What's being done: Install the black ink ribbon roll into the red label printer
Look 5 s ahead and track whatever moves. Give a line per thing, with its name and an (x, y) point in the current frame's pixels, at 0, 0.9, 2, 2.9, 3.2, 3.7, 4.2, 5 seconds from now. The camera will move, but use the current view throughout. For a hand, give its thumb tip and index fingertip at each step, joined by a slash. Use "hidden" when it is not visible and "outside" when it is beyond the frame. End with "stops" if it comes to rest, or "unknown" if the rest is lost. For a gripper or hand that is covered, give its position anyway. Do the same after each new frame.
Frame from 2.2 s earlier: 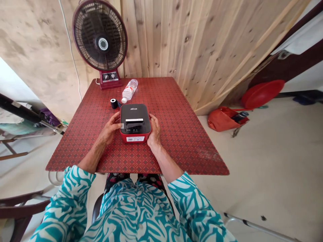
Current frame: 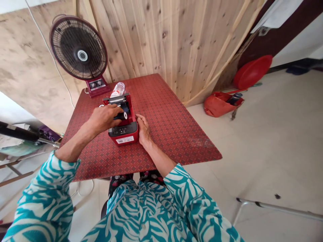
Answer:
black ink ribbon roll: (121, 116) (90, 120) hidden (89, 118) stops
black ink ribbon roll: (102, 107) (102, 107) (104, 114) (123, 120) (123, 123) (122, 124) (120, 125) hidden
left hand: (118, 121)/(121, 115) (86, 120)/(87, 114) (105, 118)/(104, 108) (125, 123)/(128, 123) (110, 115)/(111, 113) (111, 123)/(113, 121) (101, 115)/(102, 107) (112, 123)/(108, 112)
right hand: (138, 117)/(135, 115) (137, 118)/(135, 116) (137, 118)/(135, 116) (136, 118)/(134, 115) (135, 117)/(134, 112) (125, 123)/(127, 127) (126, 132)/(126, 135) (130, 139)/(126, 140)

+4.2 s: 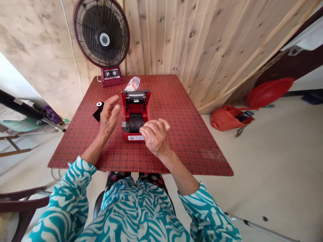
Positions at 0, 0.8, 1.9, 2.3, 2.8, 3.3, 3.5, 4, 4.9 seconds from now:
black ink ribbon roll: (135, 120) hidden hidden hidden hidden (136, 115) (136, 115) (137, 115) (124, 103)
left hand: (119, 106)/(119, 98) (126, 117)/(123, 105) (125, 118)/(124, 106) (123, 118)/(124, 109) (123, 124)/(123, 111) (123, 124)/(123, 111) (124, 124)/(124, 111) (138, 120)/(140, 119) (123, 111)/(124, 103)
right hand: (141, 129)/(139, 132) (143, 137)/(137, 137) (147, 117)/(149, 107) (156, 114)/(151, 111) (156, 115)/(150, 113) (156, 115)/(150, 113) (156, 115)/(150, 113) (154, 115)/(149, 112) (153, 114)/(149, 112)

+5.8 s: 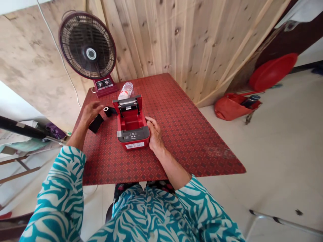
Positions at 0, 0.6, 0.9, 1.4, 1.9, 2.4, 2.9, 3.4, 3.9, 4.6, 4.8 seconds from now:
black ink ribbon roll: (97, 120) (97, 120) (100, 122) (109, 133) (127, 128) (130, 122) (130, 125) (130, 127) (129, 130) stops
left hand: (101, 108)/(99, 106) (101, 120)/(97, 117) (102, 124)/(104, 114) (104, 123)/(115, 120) (124, 129)/(127, 118) (132, 124)/(134, 119) (133, 121)/(135, 120) (122, 128)/(127, 126) (116, 128)/(124, 127) (110, 112)/(114, 103) (108, 108)/(115, 100)
right hand: (147, 121)/(144, 118) (147, 121)/(144, 119) (147, 121)/(145, 119) (147, 122)/(144, 119) (146, 121)/(143, 119) (146, 121)/(143, 118) (149, 118)/(145, 116) (136, 128)/(134, 114) (135, 133)/(135, 137) (139, 145)/(137, 147) (139, 145)/(136, 148)

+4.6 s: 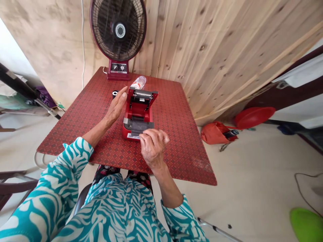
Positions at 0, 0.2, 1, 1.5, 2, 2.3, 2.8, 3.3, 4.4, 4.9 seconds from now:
black ink ribbon roll: (138, 120) (138, 119) hidden hidden hidden hidden hidden hidden (144, 113) (142, 113)
left hand: (125, 95)/(129, 88) (123, 90)/(129, 86) (128, 113)/(125, 99) (129, 115)/(129, 101) (126, 112)/(129, 104) (128, 114)/(128, 103) (125, 114)/(129, 105) (124, 121)/(128, 105) (135, 114)/(138, 113) (135, 116)/(138, 113)
right hand: (143, 135)/(140, 137) (142, 135)/(139, 137) (155, 116)/(156, 111) (150, 118)/(152, 110) (150, 117)/(152, 110) (152, 117)/(153, 111) (152, 116)/(153, 109) (158, 116)/(155, 112) (157, 115)/(151, 112) (157, 114)/(151, 111)

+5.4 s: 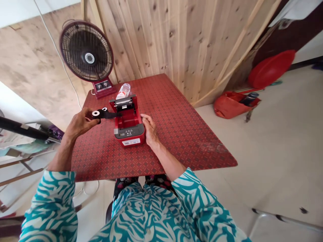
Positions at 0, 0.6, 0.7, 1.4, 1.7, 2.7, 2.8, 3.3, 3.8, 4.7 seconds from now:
black ink ribbon roll: (97, 116) (95, 123) stops
black ink ribbon roll: (105, 111) (105, 111) (105, 111) (95, 111) (123, 116) (128, 121) (128, 123) (128, 123) (127, 124) (126, 130)
left hand: (100, 121)/(97, 114) (95, 125)/(95, 117) (96, 119)/(95, 111) (98, 114)/(96, 109) (121, 121)/(122, 111) (129, 121)/(134, 120) (129, 122)/(133, 121) (131, 126)/(133, 123) (129, 123)/(129, 119) (113, 112)/(112, 104)
right hand: (143, 117)/(141, 116) (143, 118)/(141, 116) (143, 118)/(142, 116) (144, 117)/(141, 115) (144, 117)/(141, 115) (142, 118)/(141, 113) (141, 118)/(141, 113) (142, 118)/(141, 115) (132, 125)/(131, 128) (137, 140)/(130, 141)

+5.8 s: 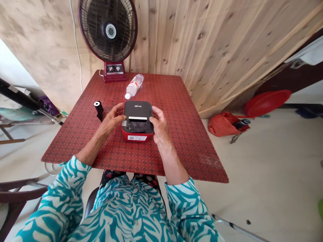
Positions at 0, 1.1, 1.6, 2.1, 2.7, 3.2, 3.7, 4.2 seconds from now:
black ink ribbon roll: hidden (140, 117) (140, 117) (139, 116) (140, 112) (140, 111) (110, 92) (110, 98)
left hand: (125, 117)/(125, 103) (124, 123)/(125, 106) (124, 121)/(126, 115) (137, 119)/(141, 117) (135, 115)/(138, 110) (131, 116)/(135, 109) (111, 96)/(109, 90) (110, 99)/(106, 94)
right hand: (149, 117)/(151, 107) (159, 115)/(153, 111) (159, 114)/(152, 110) (158, 114)/(152, 109) (158, 114)/(151, 110) (155, 113)/(149, 111) stops

